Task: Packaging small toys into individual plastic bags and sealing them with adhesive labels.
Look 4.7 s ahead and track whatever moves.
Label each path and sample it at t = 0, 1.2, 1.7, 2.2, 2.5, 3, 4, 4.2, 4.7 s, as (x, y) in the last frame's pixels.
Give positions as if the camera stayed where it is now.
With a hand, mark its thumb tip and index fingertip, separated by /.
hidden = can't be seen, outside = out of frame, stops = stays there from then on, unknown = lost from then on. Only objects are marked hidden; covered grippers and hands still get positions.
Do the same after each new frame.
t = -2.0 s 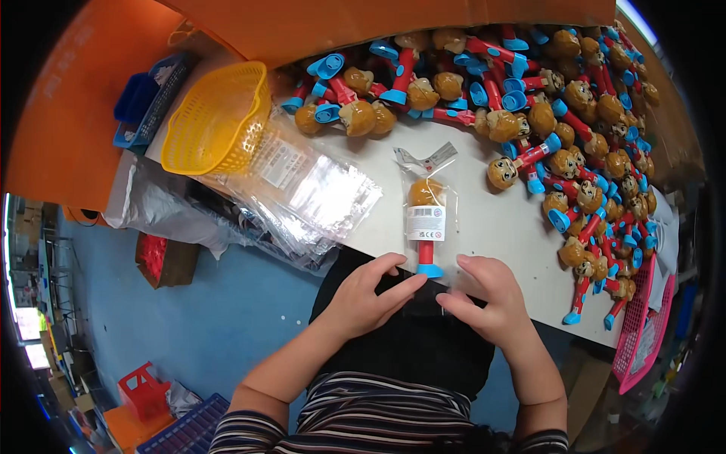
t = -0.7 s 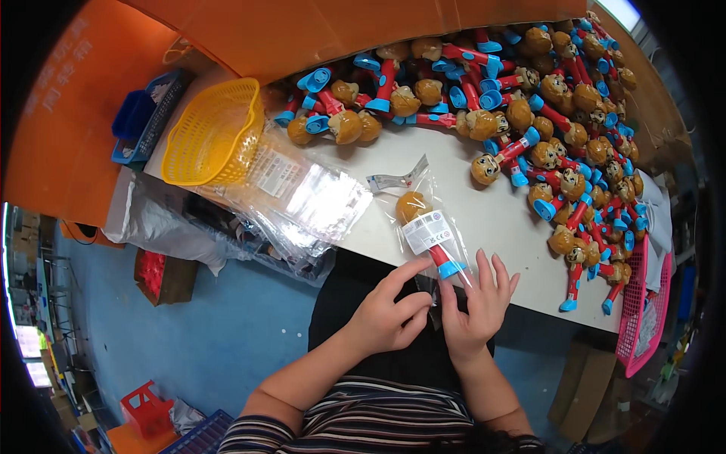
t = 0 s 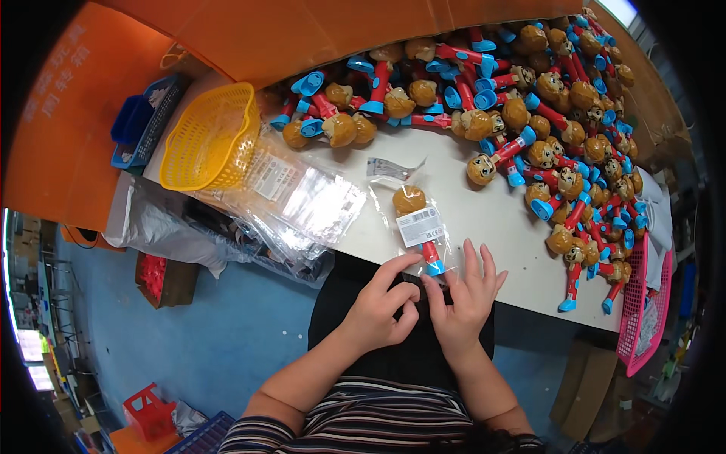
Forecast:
bagged red and blue toy figure: (421, 227) (400, 216) (410, 225) (413, 234) (412, 234) (412, 235) (228, 246) hidden hidden
left hand: (410, 301)/(415, 299) (390, 291)/(395, 282) (391, 294)/(394, 291) (392, 287)/(385, 284) (390, 279)/(391, 268) (382, 278)/(382, 266) (218, 252)/(223, 250) (215, 243)/(218, 242) (303, 198)/(296, 190)
right hand: (428, 281)/(446, 275) (445, 283)/(439, 276) (452, 289)/(450, 286) (447, 285)/(453, 283) (445, 282)/(444, 262) (446, 278)/(438, 267) (448, 280)/(439, 279) (459, 279)/(448, 277) (484, 264)/(469, 265)

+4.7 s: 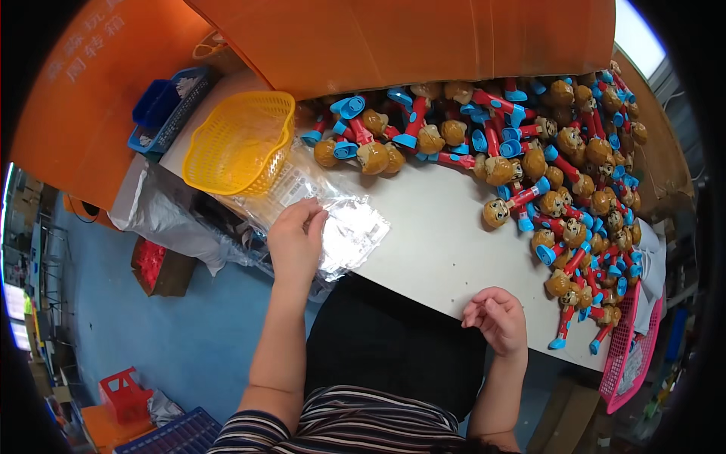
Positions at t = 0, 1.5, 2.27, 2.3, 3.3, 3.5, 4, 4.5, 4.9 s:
red and blue toy figure with brown head: (514, 202) (514, 202) (514, 202) (514, 202) (517, 203) (522, 210) (483, 292) (460, 301) (460, 292)
clear plastic bag with barcode label: hidden (307, 201) (338, 202) (342, 203) (395, 229) (398, 229) (405, 229) (423, 223) (412, 227)
left hand: (325, 216)/(318, 206) (297, 191)/(291, 187) (299, 225)/(290, 213) (328, 237)/(318, 221) (416, 275)/(420, 264) (419, 275)/(422, 266) (431, 273)/(429, 269) (438, 270)/(438, 265) (443, 273)/(445, 266)
right hand: (488, 299)/(474, 298) (327, 234)/(336, 217) (383, 208)/(382, 217) (388, 211)/(386, 222) (528, 207)/(533, 190) (538, 207)/(535, 186) (492, 304)/(489, 295) (463, 315)/(472, 296) (460, 308)/(470, 289)

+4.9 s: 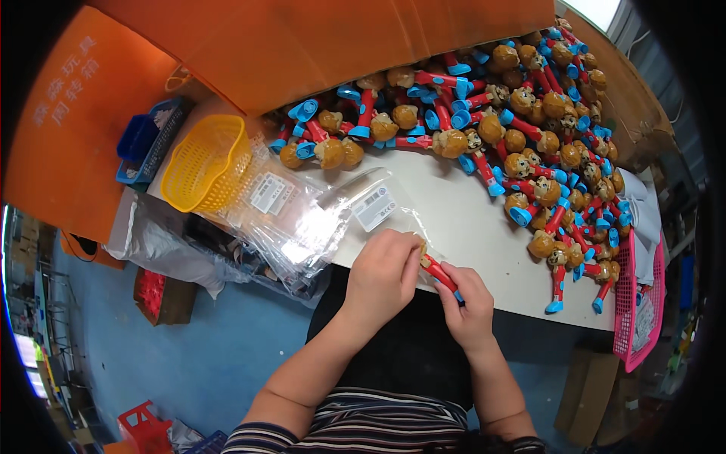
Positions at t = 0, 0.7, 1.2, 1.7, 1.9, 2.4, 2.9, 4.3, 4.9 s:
red and blue toy figure with brown head: (430, 264) (441, 249) (445, 264) (422, 252) (431, 238) (420, 241) (403, 227) (384, 212) (386, 211)
clear plastic bag with barcode label: (374, 210) (412, 216) (392, 230) (407, 238) (417, 223) (409, 230) (404, 229) (384, 209) (385, 210)
left hand: (413, 250)/(413, 242) (452, 278)/(462, 259) (437, 269)/(436, 262) (452, 287)/(453, 276) (461, 295)/(468, 280) (447, 287)/(448, 276) (438, 292)/(441, 280) (427, 281)/(425, 272) (398, 295)/(393, 293)
right hand: (439, 284)/(445, 264) (451, 284)/(457, 264) (464, 306)/(473, 280) (456, 301)/(464, 285) (453, 295)/(468, 277) (447, 291)/(459, 273) (437, 275)/(446, 241) (431, 265)/(428, 269) (432, 258)/(430, 266)

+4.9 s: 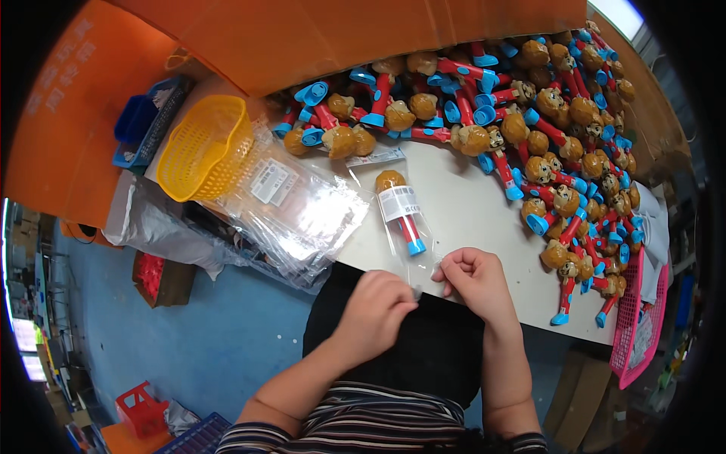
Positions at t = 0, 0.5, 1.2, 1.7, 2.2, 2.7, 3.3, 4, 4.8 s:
red and blue toy figure with brown head: (402, 211) (407, 206) (413, 213) (413, 214) (414, 218) (408, 224) (408, 232) (410, 237) (406, 243)
clear plastic bag with barcode label: (399, 205) (405, 199) (411, 205) (411, 206) (412, 211) (406, 216) (407, 224) (409, 229) (405, 235)
left hand: (407, 299)/(402, 297) (201, 137)/(195, 141) (404, 292)/(416, 280) (411, 288)/(422, 279) (390, 295)/(394, 288) (390, 292)/(393, 288) (391, 300)/(391, 295) (394, 284)/(384, 273) (389, 290)/(379, 283)
right hand: (445, 260)/(441, 267) (446, 261)/(444, 269) (453, 273)/(450, 275) (462, 277)/(458, 268) (452, 286)/(458, 277) (451, 281)/(458, 278) (447, 275)/(457, 267) (441, 275)/(440, 278) (444, 282)/(440, 285)

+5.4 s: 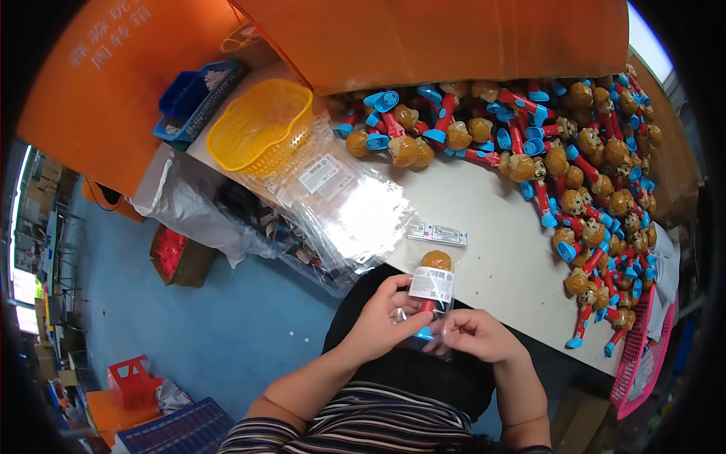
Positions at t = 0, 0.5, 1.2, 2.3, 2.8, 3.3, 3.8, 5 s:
red and blue toy figure with brown head: (430, 293) (251, 236) hidden hidden hidden hidden hidden hidden
clear plastic bag with barcode label: (431, 285) (246, 231) hidden hidden hidden hidden hidden hidden
red and blue toy figure with brown head: (542, 194) (542, 194) (542, 194) (542, 194) (542, 194) (542, 194) (539, 204) (479, 289)
clear plastic bag with barcode label: hidden hidden (362, 198) (362, 195) (389, 211) (383, 219) (406, 221) (411, 222)
left hand: (424, 318)/(417, 285) (246, 242)/(245, 239) (379, 231)/(379, 223) (391, 233)/(392, 220) (426, 256)/(423, 217) (412, 261)/(412, 248) (426, 268)/(430, 261) (438, 265)/(437, 261)
right hand: (448, 336)/(440, 339) (477, 301)/(468, 307) (483, 296)/(474, 301) (404, 217)/(396, 221) (429, 218)/(428, 237) (496, 221)/(504, 217) (543, 230)/(555, 216) (490, 315)/(494, 312)

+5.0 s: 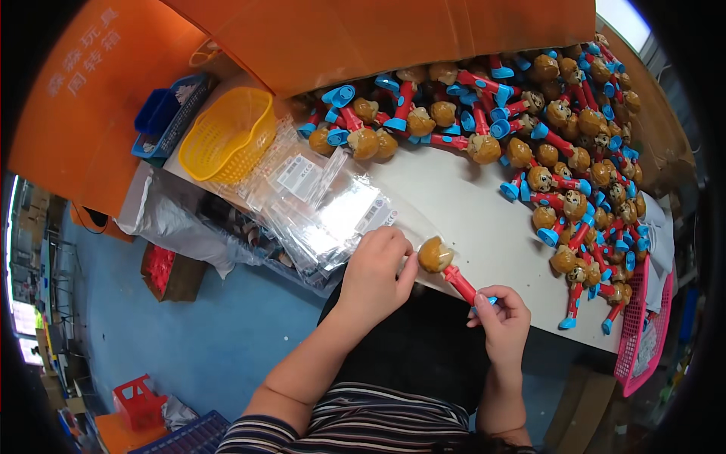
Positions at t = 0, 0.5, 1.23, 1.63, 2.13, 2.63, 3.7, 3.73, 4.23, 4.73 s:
red and blue toy figure with brown head: (454, 276) (448, 279) (445, 276) (439, 285) (413, 265) (442, 233) (432, 235) (432, 234) (449, 221) (446, 212)
clear plastic bag with barcode label: (374, 215) (391, 222) (407, 216) (405, 222) (390, 214) (434, 213) (421, 214) (422, 214) (445, 208) (444, 200)
left hand: (408, 255)/(405, 251) (426, 264)/(425, 257) (423, 272)/(425, 266) (437, 277)/(436, 274) (416, 268)/(414, 259) (448, 280)/(448, 271) (450, 277)/(449, 257) (451, 278)/(450, 257) (462, 276)/(462, 251) (438, 265)/(437, 247)
right hand: (470, 301)/(474, 298) (469, 300)/(471, 293) (472, 297)/(469, 295) (460, 294)/(454, 293) (422, 302)/(428, 271) (450, 287)/(466, 270) (459, 279)/(462, 275) (460, 280)/(463, 277) (475, 289)/(481, 289) (457, 275)/(464, 261)

